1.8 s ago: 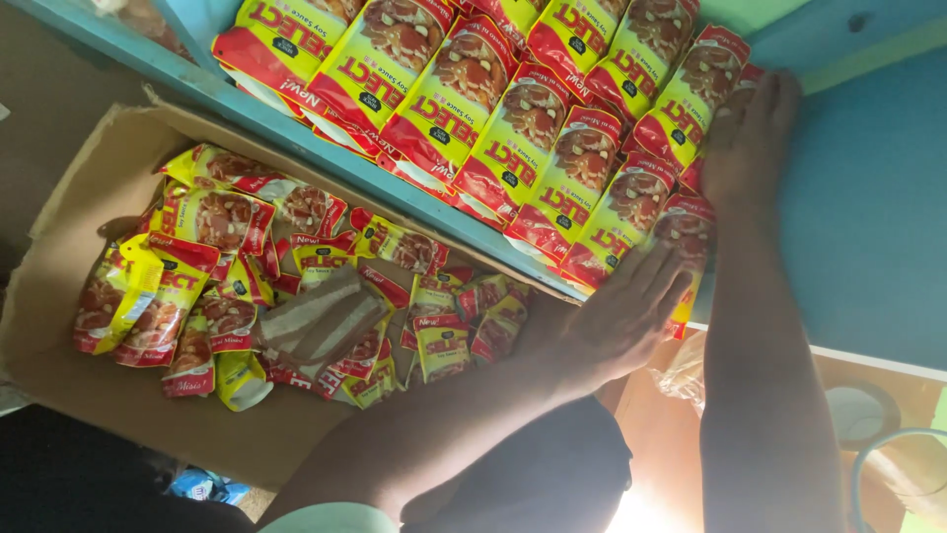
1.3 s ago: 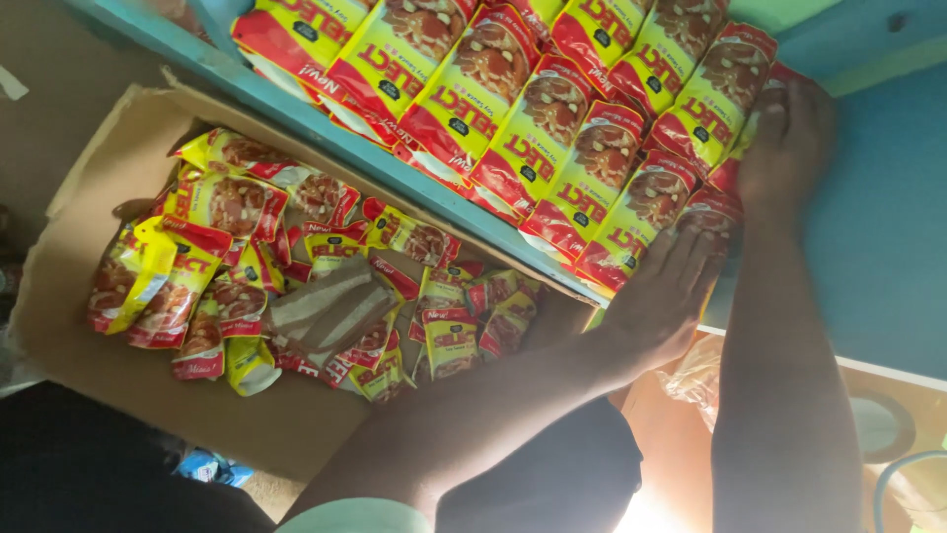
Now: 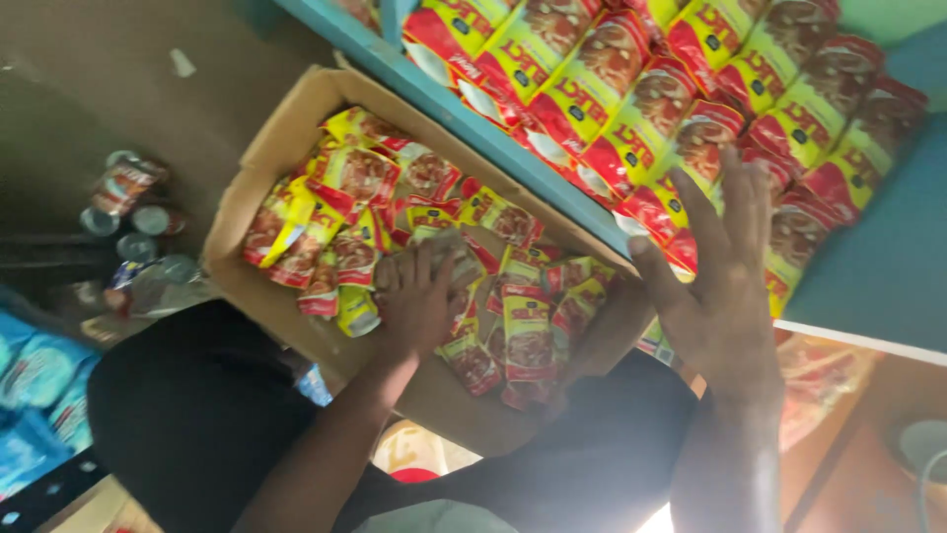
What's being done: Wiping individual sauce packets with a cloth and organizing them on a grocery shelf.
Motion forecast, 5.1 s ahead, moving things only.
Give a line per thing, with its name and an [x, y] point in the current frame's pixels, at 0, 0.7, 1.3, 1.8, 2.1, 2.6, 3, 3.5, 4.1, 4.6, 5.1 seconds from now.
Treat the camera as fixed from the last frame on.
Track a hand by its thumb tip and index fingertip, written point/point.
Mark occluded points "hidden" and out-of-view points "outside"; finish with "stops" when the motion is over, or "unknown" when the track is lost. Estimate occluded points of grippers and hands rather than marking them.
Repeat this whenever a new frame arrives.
striped beige and brown cloth: [436, 266] [417, 245] [484, 219] [390, 159] [392, 157] [376, 162] [386, 175] [400, 175] [475, 209] [514, 290] [490, 218]
red and yellow Select sauce packet: hidden hidden hidden hidden hidden hidden hidden [524, 323] [516, 307] [511, 228] [540, 214]
left hand: [462, 299]/[453, 253] [438, 236]/[442, 213] [480, 188]/[495, 224] [331, 122]/[375, 117] [325, 120]/[373, 114] [290, 118]/[353, 117] [284, 122]/[352, 116] [311, 120]/[369, 109] [465, 197]/[463, 202] [484, 279]/[491, 260] [476, 197]/[453, 201]
right hand: [632, 242]/[675, 176] [537, 235]/[544, 221] [478, 217]/[485, 190] [509, 215]/[497, 204] [480, 253]/[484, 245] [521, 326]/[513, 320] [535, 323]/[511, 320] [518, 320]/[513, 321] [480, 282]/[489, 279] [518, 222]/[507, 217] [578, 200]/[510, 182]

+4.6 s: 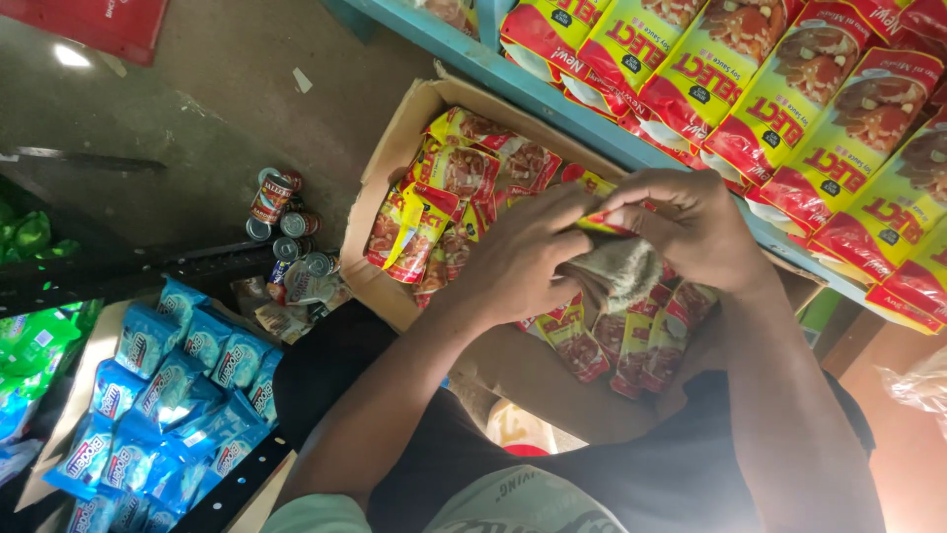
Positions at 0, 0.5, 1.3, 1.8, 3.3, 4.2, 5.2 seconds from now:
striped beige and brown cloth: [614, 271] [573, 206] [604, 200] [509, 127] [585, 212] [499, 126] [616, 244]
red and yellow Select sauce packet: [607, 219] [642, 194] [603, 164] [610, 173] [658, 142] [589, 192] [579, 174]
left hand: [579, 272]/[585, 254] [565, 206]/[541, 209] [580, 242]/[600, 194] [503, 159]/[494, 117] [557, 230]/[596, 193] [496, 160]/[485, 113] [588, 259]/[623, 235]
right hand: [615, 211]/[602, 208] [688, 176]/[607, 161] [703, 149]/[621, 143] [720, 150]/[610, 127] [797, 131]/[674, 82] [724, 133]/[569, 138] [702, 130]/[617, 177]

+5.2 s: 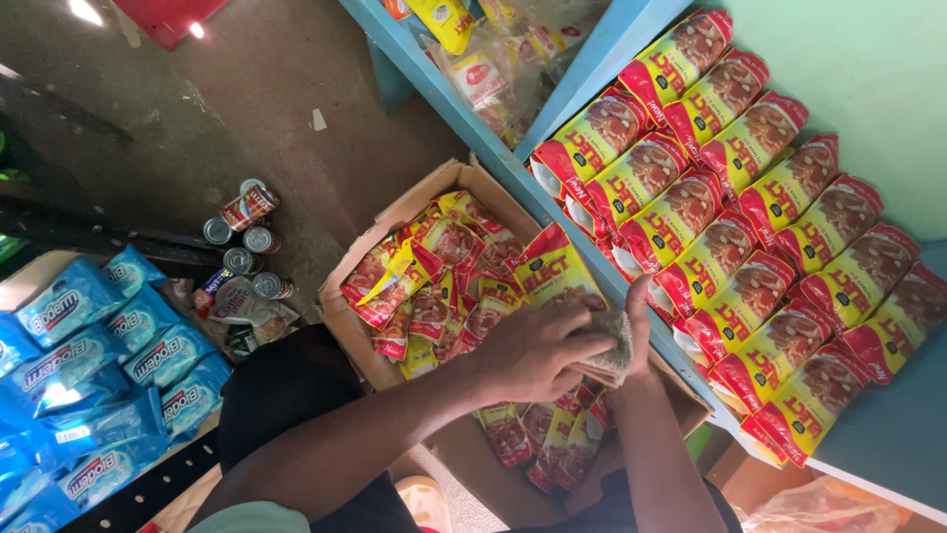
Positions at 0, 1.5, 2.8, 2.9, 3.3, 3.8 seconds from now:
striped beige and brown cloth: [607, 343] [555, 300] [538, 263] [544, 262] [566, 294] [574, 298]
red and yellow Select sauce packet: [567, 289] [567, 343] [570, 312] [573, 313] [555, 342] [553, 342]
left hand: [580, 352]/[615, 337] [551, 291]/[572, 277] [512, 266]/[543, 244] [521, 261]/[550, 246] [548, 290]/[580, 279] [549, 292]/[583, 283]
right hand: [657, 283]/[600, 298] [544, 347]/[535, 297] [573, 323]/[568, 285] [575, 324]/[568, 285] [539, 339]/[537, 300] [545, 332]/[543, 296]

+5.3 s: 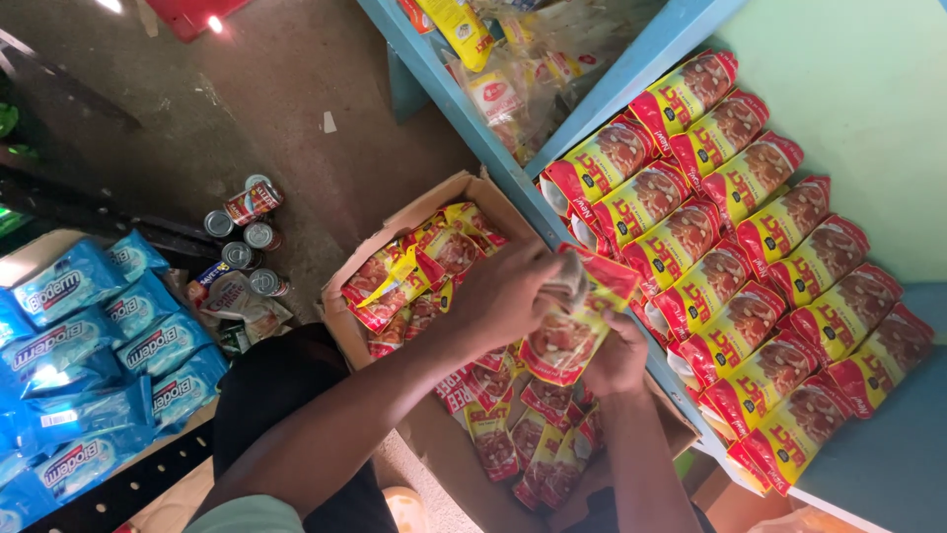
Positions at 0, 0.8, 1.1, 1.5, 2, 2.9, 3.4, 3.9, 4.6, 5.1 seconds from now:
striped beige and brown cloth: [565, 281] [572, 292] [571, 372] [561, 301] [586, 356] [572, 296] [526, 268] [530, 321] [564, 261] [604, 361]
red and yellow Select sauce packet: [579, 318] [551, 340] [570, 314] [559, 321] [621, 297] [605, 299] [603, 312] [582, 308] [575, 328] [586, 310]
left hand: [539, 293]/[555, 267] [545, 301]/[573, 275] [552, 370]/[580, 354] [543, 310]/[562, 291] [568, 361]/[589, 341] [550, 301]/[571, 276] [536, 261]/[541, 236] [574, 303]/[569, 267] [553, 275]/[562, 242] [580, 362]/[604, 348]
right hand: [608, 312]/[587, 280] [625, 301]/[549, 287] [646, 295]/[574, 275] [625, 298]/[560, 282] [629, 298]/[614, 285] [610, 300]/[600, 274] [641, 302]/[613, 283] [602, 287]/[630, 268] [638, 311]/[574, 289] [636, 300]/[579, 278]

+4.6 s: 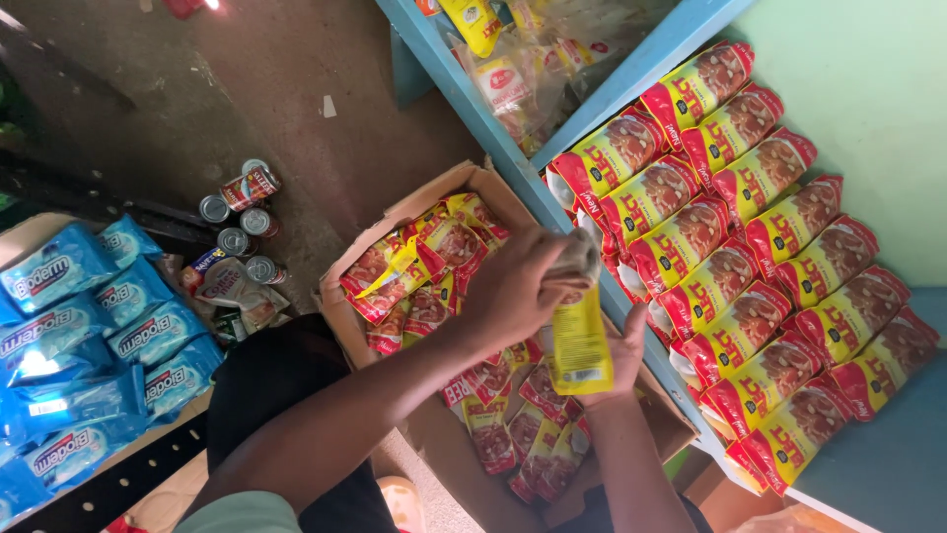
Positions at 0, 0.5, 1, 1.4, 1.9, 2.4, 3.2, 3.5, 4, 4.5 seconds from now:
striped beige and brown cloth: [573, 262] [609, 367] [561, 239] [607, 364] [576, 298] [609, 364] [596, 394] [578, 302] [594, 369] [527, 242]
red and yellow Select sauce packet: [579, 329] [591, 312] [579, 314] [587, 312] [574, 317] [574, 307] [618, 308] [607, 312] [610, 308] [605, 317]
left hand: [561, 276]/[572, 242] [585, 367]/[610, 354] [532, 253]/[550, 226] [579, 366]/[609, 358] [549, 299]/[573, 286] [591, 373]/[612, 359] [579, 391]/[618, 377] [554, 313]/[584, 283] [578, 371]/[613, 347] [531, 241]/[540, 204]
right hand: [644, 314]/[579, 289] [643, 304]/[586, 279] [660, 316]/[595, 291] [664, 301]/[605, 288] [634, 308]/[576, 289] [639, 323]/[633, 333] [693, 307]/[636, 287] [680, 319]/[633, 280] [689, 313]/[621, 279] [690, 325]/[623, 284]

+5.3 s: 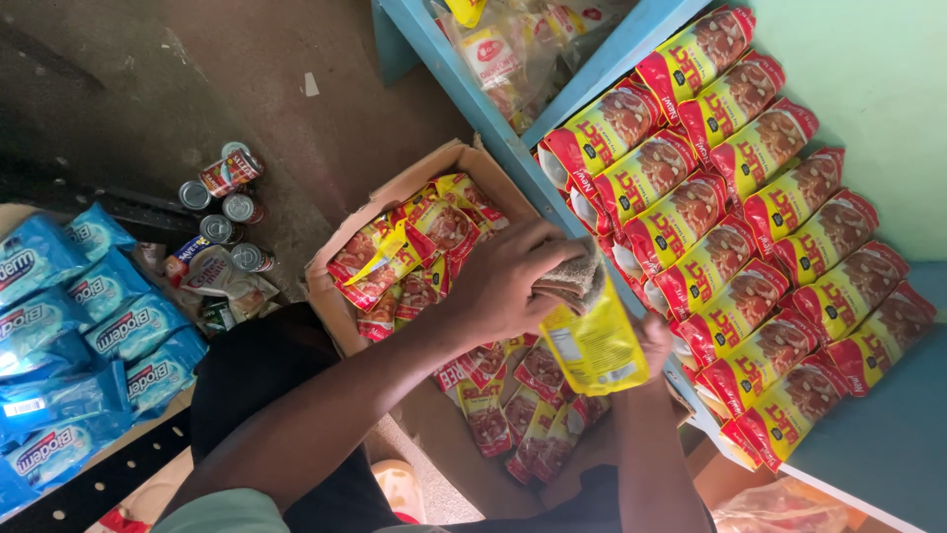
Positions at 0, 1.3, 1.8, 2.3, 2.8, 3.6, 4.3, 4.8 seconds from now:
striped beige and brown cloth: [571, 277] [551, 236] [566, 270] [597, 394] [591, 321] [606, 391] [544, 324] [524, 325]
red and yellow Select sauce packet: [592, 326] [604, 307] [614, 303] [617, 296] [604, 302] [586, 306] [586, 296] [568, 257]
left hand: [554, 286]/[583, 250] [532, 250]/[546, 214] [545, 283]/[560, 250] [578, 389]/[604, 373] [579, 338]/[596, 315] [585, 383]/[621, 377] [603, 320]/[578, 281] [585, 270]/[564, 256]
right hand: [666, 324]/[623, 283] [688, 310]/[622, 270] [697, 310]/[637, 262] [693, 310]/[644, 275] [681, 310]/[621, 274] [650, 303]/[586, 261] [573, 323]/[589, 264] [583, 301]/[568, 268]

